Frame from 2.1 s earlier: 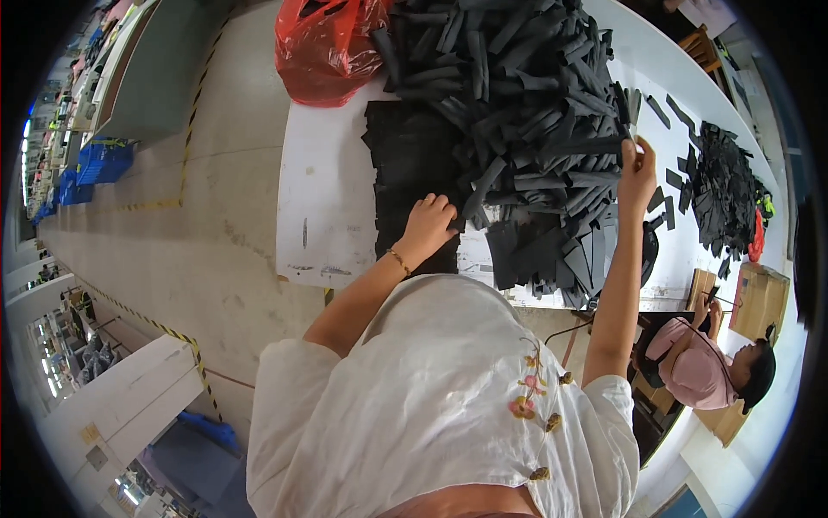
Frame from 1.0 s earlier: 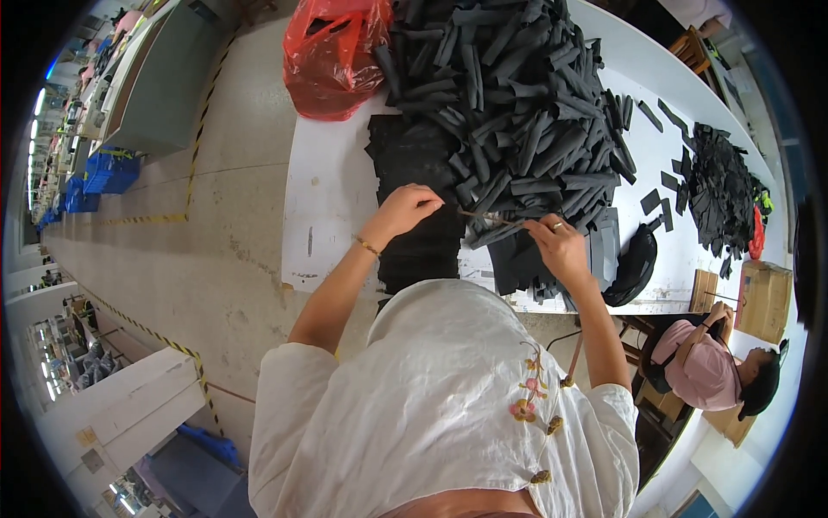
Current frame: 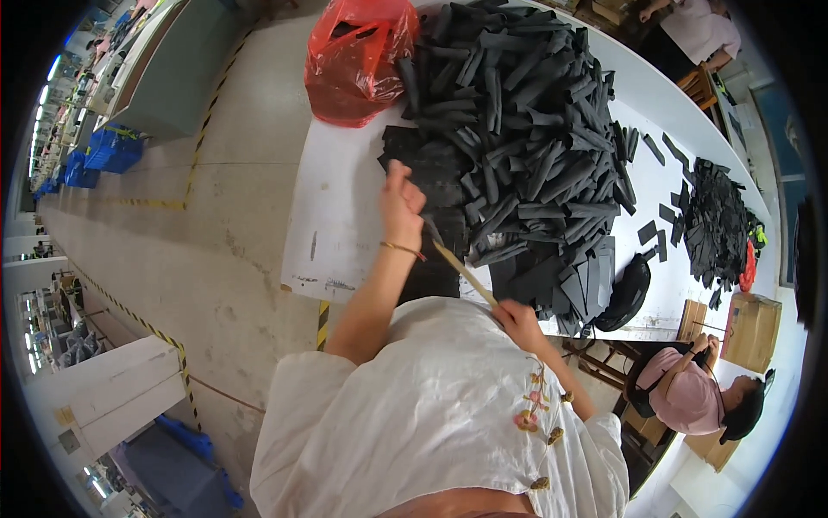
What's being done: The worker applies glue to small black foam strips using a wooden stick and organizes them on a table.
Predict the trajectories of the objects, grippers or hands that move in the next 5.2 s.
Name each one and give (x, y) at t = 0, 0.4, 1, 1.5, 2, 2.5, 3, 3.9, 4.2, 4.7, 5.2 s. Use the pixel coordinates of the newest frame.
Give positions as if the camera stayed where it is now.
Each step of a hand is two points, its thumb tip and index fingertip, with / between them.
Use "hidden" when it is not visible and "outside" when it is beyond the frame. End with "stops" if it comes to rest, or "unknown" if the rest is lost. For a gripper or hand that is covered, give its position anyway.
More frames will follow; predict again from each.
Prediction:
flat wooden stick: (468, 276) (469, 202) (680, 180) (504, 249) (495, 240) (486, 243) (456, 209) (468, 271) (478, 262) (452, 208) (522, 182)
black strip: (424, 220) (458, 230) (588, 195) hidden hidden hidden hidden hidden hidden hidden hidden
black strip: hidden hidden hidden (431, 229) (429, 225) (448, 230) (473, 230) (435, 225) (439, 224) (450, 230) (502, 229)
left hand: (396, 163)/(407, 176) (414, 178)/(426, 187) (484, 270)/(474, 274) (439, 234)/(436, 230) (439, 230)/(437, 224) (457, 237)/(456, 232) (486, 231)/(485, 213) (434, 175)/(441, 179) (435, 178)/(445, 180) (432, 190)/(443, 190) (501, 237)/(491, 248)
right hand: (495, 312)/(500, 316) (472, 243)/(479, 235) (639, 189)/(628, 190) (542, 264)/(543, 257) (536, 256)/(534, 247) (511, 261)/(510, 247) (476, 250)/(480, 242) (493, 309)/(490, 306) (482, 295)/(497, 278) (462, 249)/(470, 240) (517, 227)/(522, 226)

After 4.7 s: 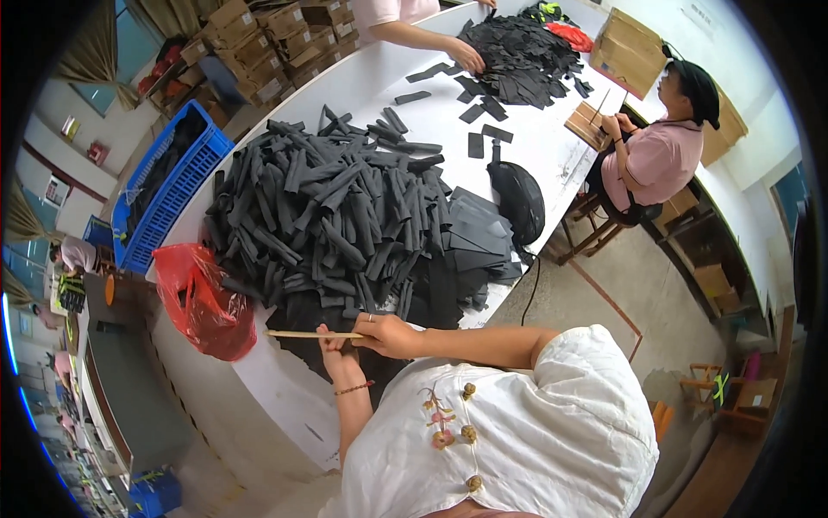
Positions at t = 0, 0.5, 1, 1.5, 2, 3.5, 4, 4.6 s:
flat wooden stick: (323, 334) (336, 272) (333, 189) (327, 257) (324, 285) (341, 223) (369, 158) (591, 270)
black strip: (347, 342) (364, 307) (365, 264) (361, 303) (358, 316) (368, 295) (363, 237) hidden
left hand: (316, 332)/(322, 324) (370, 311)/(377, 322) (329, 311)/(337, 306) (344, 292)/(348, 289) (331, 293)/(344, 293) (384, 328)/(395, 332) (386, 340)/(383, 337) (438, 299)/(436, 287)
right hand: (358, 346)/(357, 336) (369, 295)/(371, 290) (365, 233)/(372, 242) (356, 291)/(366, 288) (358, 306)/(365, 303) (363, 263)/(367, 261) (361, 209)/(366, 207) (586, 298)/(585, 298)

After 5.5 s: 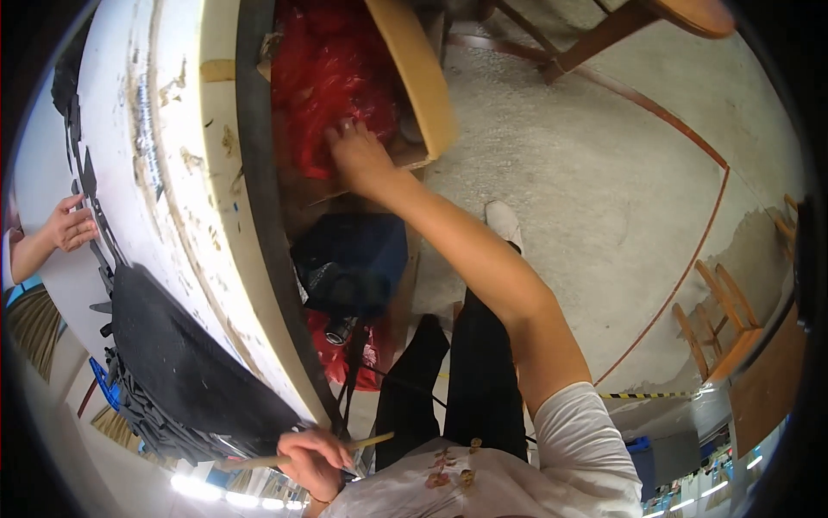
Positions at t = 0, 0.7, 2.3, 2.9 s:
flat wooden stick: (304, 456) (262, 457) hidden hidden
crumpled red plastic bag: (330, 84) (352, 32) (420, 106) hidden
left hand: (286, 455)/(313, 441) (294, 462)/(331, 459) (87, 188)/(98, 213) (98, 191)/(101, 202)
right hand: (342, 158)/(330, 131) (343, 3)/outside (119, 136)/(135, 134) (120, 155)/(137, 153)

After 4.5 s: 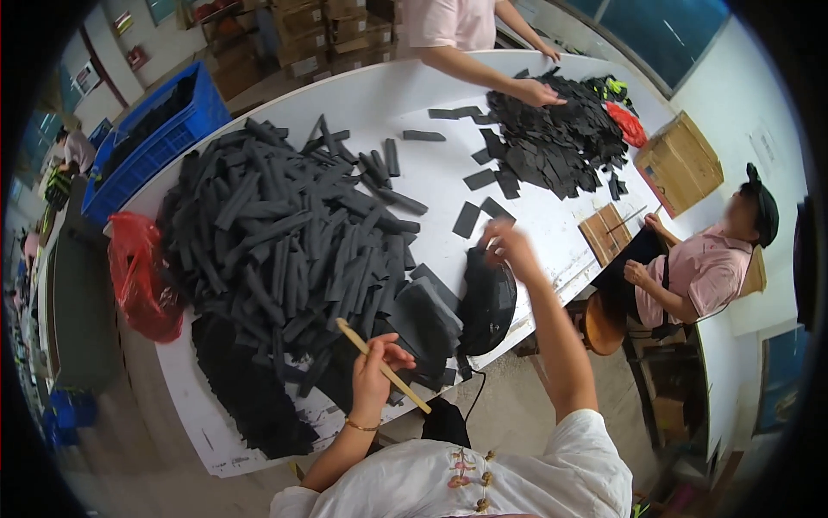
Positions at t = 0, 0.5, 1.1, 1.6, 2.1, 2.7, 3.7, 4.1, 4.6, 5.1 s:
flat wooden stick: (384, 366) (241, 398) (274, 367) (311, 373) (249, 354) (251, 378) (274, 389) (303, 435) (305, 346) (269, 337)
black strip: hidden hidden hidden hidden (214, 365) (244, 389) (230, 378) (223, 400) (270, 302) (280, 376)
left hand: (376, 342)/(396, 338) (207, 383)/(227, 369) (227, 388)/(224, 382) (243, 363)/(238, 360) (221, 367)/(217, 362) (241, 383)/(234, 367) (196, 358)/(211, 347) (164, 354)/(173, 352) (249, 357)/(247, 359) (262, 360)/(270, 356)
right hand: (499, 226)/(485, 231) (268, 409)/(268, 403) (276, 376)/(279, 378) (309, 386)/(316, 383) (282, 364)/(276, 352) (266, 390)/(253, 378) (296, 409)/(301, 411) (330, 446)/(336, 445) (302, 365)/(306, 367) (266, 365)/(273, 365)

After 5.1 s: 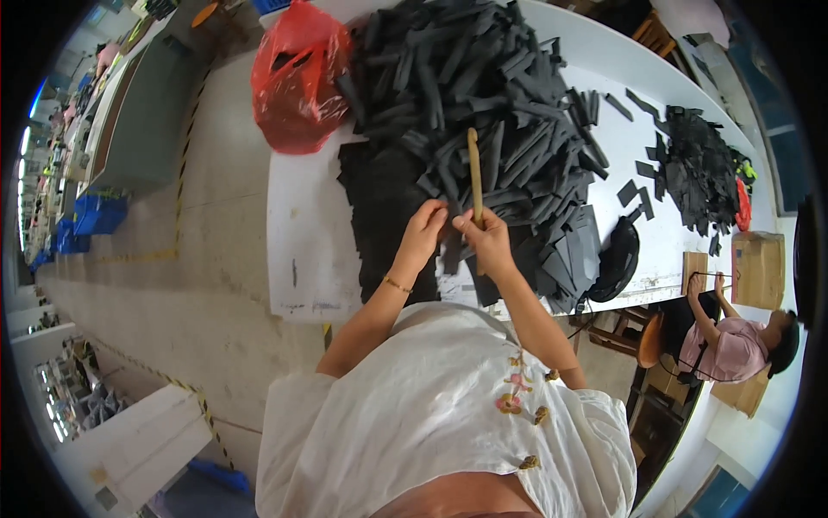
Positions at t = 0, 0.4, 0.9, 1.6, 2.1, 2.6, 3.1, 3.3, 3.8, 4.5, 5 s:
flat wooden stick: (476, 194) (440, 200) (477, 191) (520, 182) (586, 114) (558, 117) (459, 207) (452, 203) (416, 207) (436, 268) (448, 199)
black strip: (452, 236) (432, 245) (434, 245) (459, 214) (510, 141) hidden hidden hidden hidden hidden hidden
black strip: hidden hidden hidden hidden hidden hidden (397, 189) (409, 188) (424, 220) (386, 223) (445, 226)
left hand: (445, 213)/(448, 213) (434, 210)/(440, 212) (439, 211)/(446, 209) (450, 229)/(451, 231) (440, 249)/(447, 254) (401, 195)/(397, 190) (400, 189)/(399, 183) (412, 191)/(412, 185) (409, 191)/(421, 187) (364, 164)/(373, 165) (452, 218)/(448, 197)
right hand: (457, 219)/(463, 223) (445, 230)/(453, 231) (452, 224)/(456, 224) (485, 203)/(493, 194) (553, 118)/(550, 125) (543, 135)/(546, 130) (491, 227)/(488, 214) (489, 224)/(486, 214) (439, 240)/(439, 239) (464, 301)/(466, 297) (458, 225)/(461, 223)

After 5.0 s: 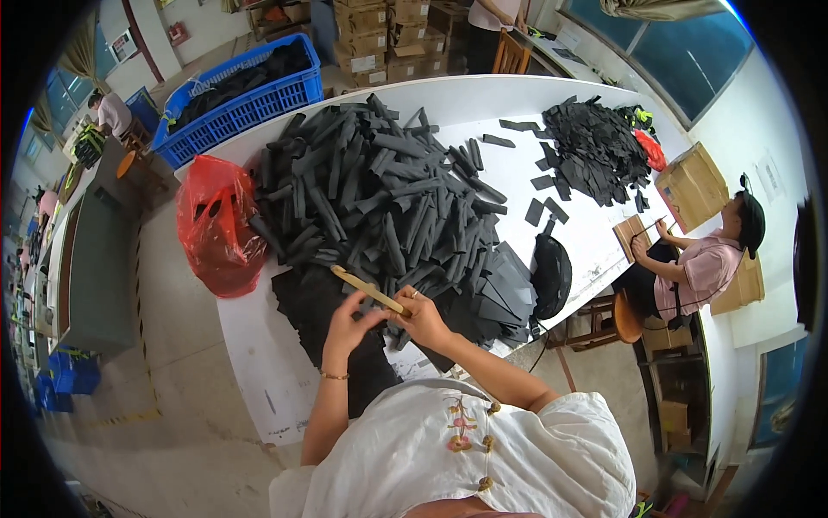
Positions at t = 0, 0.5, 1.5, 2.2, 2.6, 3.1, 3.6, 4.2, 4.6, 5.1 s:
flat wooden stick: (371, 291) (421, 214) (393, 245) (400, 299) (407, 328) (405, 326) (386, 331) (373, 348) (378, 333) (374, 324)
black strip: (378, 315) (402, 287) (390, 316) hidden hidden hidden hidden hidden hidden hidden
black strip: hidden hidden hidden (348, 341) (352, 344) (350, 341) (366, 340) (339, 341) (294, 313) (329, 314)
left hand: (380, 306)/(372, 290) (400, 319)/(407, 336) (385, 299)/(394, 304) (370, 351)/(362, 339) (358, 348)/(353, 346) (355, 346)/(351, 342) (375, 343)/(372, 339) (308, 315)/(319, 321) (273, 306)/(284, 300) (298, 302)/(306, 301)
right hand: (387, 310)/(390, 307) (409, 249)/(415, 252) (385, 287)/(387, 290) (429, 307)/(431, 304) (441, 328)/(437, 322) (440, 322)/(436, 316) (410, 336)/(404, 328) (393, 359)/(395, 357) (414, 347)/(415, 345) (405, 338)/(408, 335)

